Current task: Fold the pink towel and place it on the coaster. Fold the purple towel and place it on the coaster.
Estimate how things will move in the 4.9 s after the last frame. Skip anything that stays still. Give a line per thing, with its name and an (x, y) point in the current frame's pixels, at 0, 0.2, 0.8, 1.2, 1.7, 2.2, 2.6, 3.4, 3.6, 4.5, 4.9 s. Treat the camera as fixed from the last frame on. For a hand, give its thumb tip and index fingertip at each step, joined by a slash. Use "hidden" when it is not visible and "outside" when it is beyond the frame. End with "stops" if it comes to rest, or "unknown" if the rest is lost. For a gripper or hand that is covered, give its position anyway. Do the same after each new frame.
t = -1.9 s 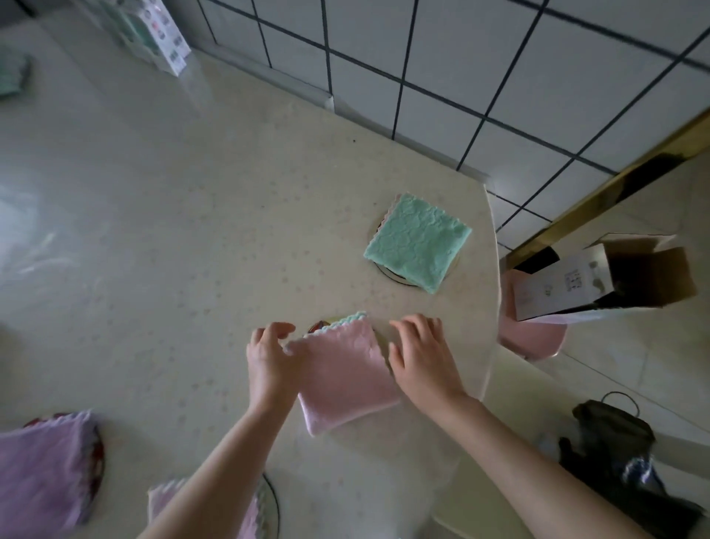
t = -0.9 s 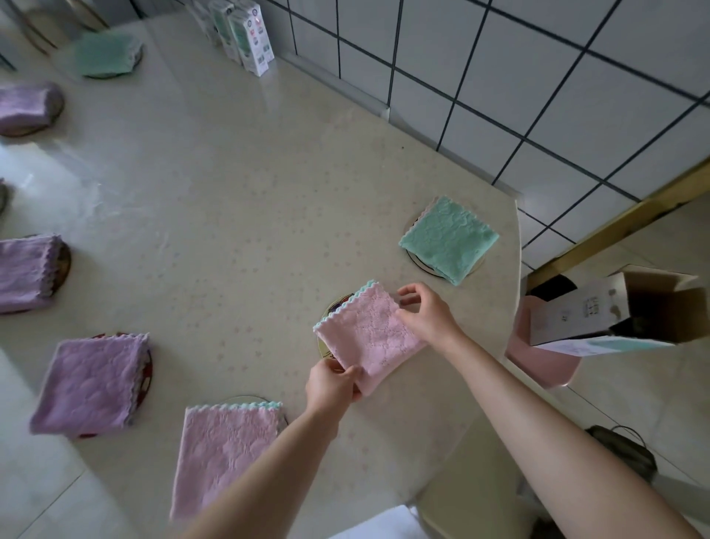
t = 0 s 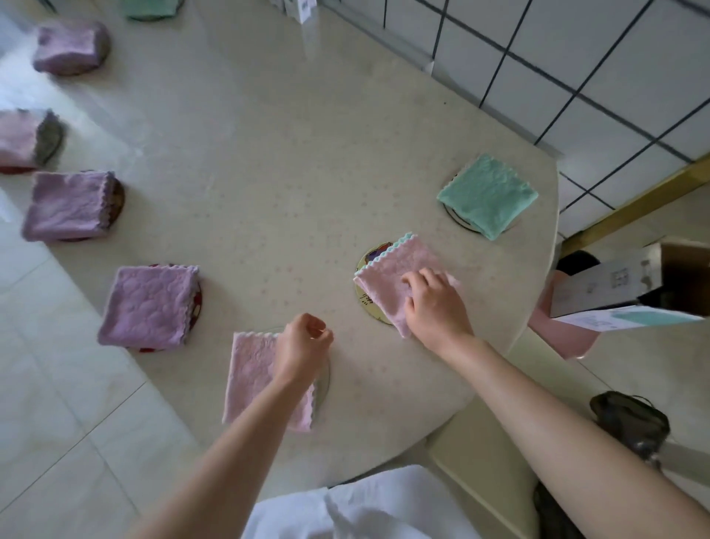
light pink towel: (263, 380) (263, 380) (269, 382) (273, 382) (282, 374) stops
left hand: (327, 330)/(324, 330) (271, 355)/(270, 347) (235, 399)/(233, 398) (239, 385)/(238, 382) (252, 355)/(251, 349) (246, 359)/(238, 357) (189, 340)/(190, 340) (117, 314)/(119, 313) (120, 312)/(122, 313) (117, 288)/(119, 282) (75, 253)/(76, 249)
right hand: (414, 301)/(407, 285) (365, 332)/(361, 318) (306, 371)/(309, 372) (305, 389)/(309, 386) (305, 391)/(318, 393) (309, 400)/(320, 407) (284, 380)/(296, 367) (180, 310)/(194, 310) (178, 310)/(179, 319) (160, 340)/(167, 344) (141, 278)/(151, 272)

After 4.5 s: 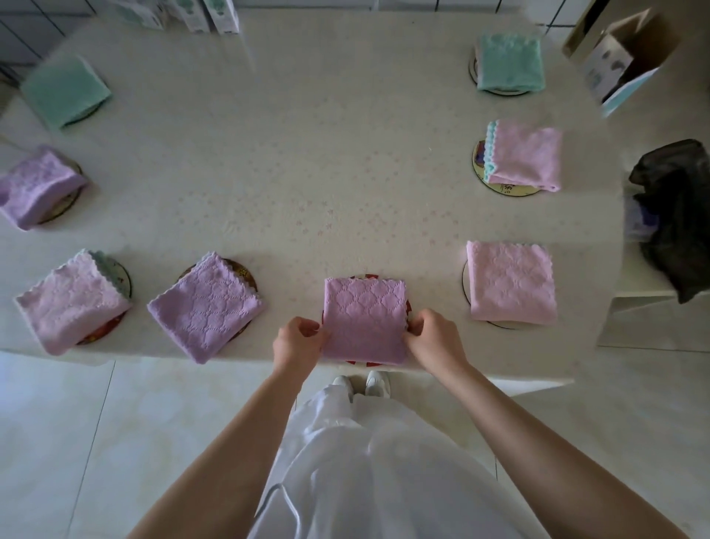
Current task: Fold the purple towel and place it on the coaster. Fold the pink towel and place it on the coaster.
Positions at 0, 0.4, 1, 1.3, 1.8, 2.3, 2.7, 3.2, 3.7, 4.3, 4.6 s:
purple towel: (204, 307) (204, 307) (205, 307) (200, 304) (213, 295) (220, 295) stops
pale pink towel with green trim: (72, 301) (72, 301) (72, 301) (72, 301) (72, 301) (72, 301) (72, 301) (85, 302) (82, 306) (106, 303) (105, 304)
left hand: (327, 329)/(319, 328) (264, 334)/(261, 329) (192, 349)/(192, 348) (191, 336)/(192, 341) (170, 303)/(173, 294) (148, 320)/(144, 320) (45, 326)/(43, 321) (43, 333)/(44, 333) (33, 319)/(37, 318) (41, 298)/(45, 292) (31, 303)/(32, 293)
right hand: (408, 331)/(413, 331) (357, 295)/(355, 287) (245, 295)/(250, 301) (239, 291)/(241, 300) (240, 324)/(244, 317) (252, 302)/(255, 300) (171, 276)/(170, 276) (98, 284)/(119, 285) (82, 295)/(94, 302) (104, 311)/(107, 323) (115, 305)/(118, 312)

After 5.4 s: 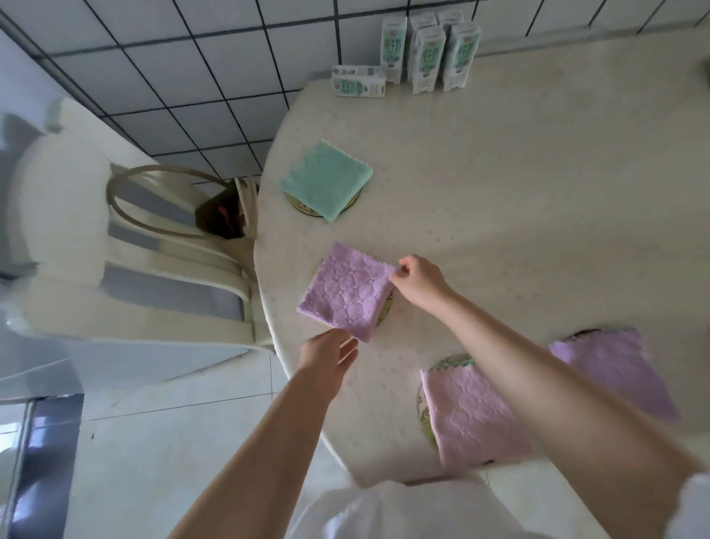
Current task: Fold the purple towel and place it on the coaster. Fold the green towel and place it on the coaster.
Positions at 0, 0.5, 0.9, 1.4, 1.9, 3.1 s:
left hand: (351, 336)/(352, 332) (341, 312)/(338, 318) (320, 298)/(313, 292) (321, 307)/(312, 306) (313, 238)/(305, 230) (306, 182)/(295, 183)
right hand: (394, 274)/(400, 267) (377, 260)/(383, 266) (381, 299)/(386, 294) (388, 310)/(394, 302) (397, 230)/(392, 227) (351, 188)/(355, 183)

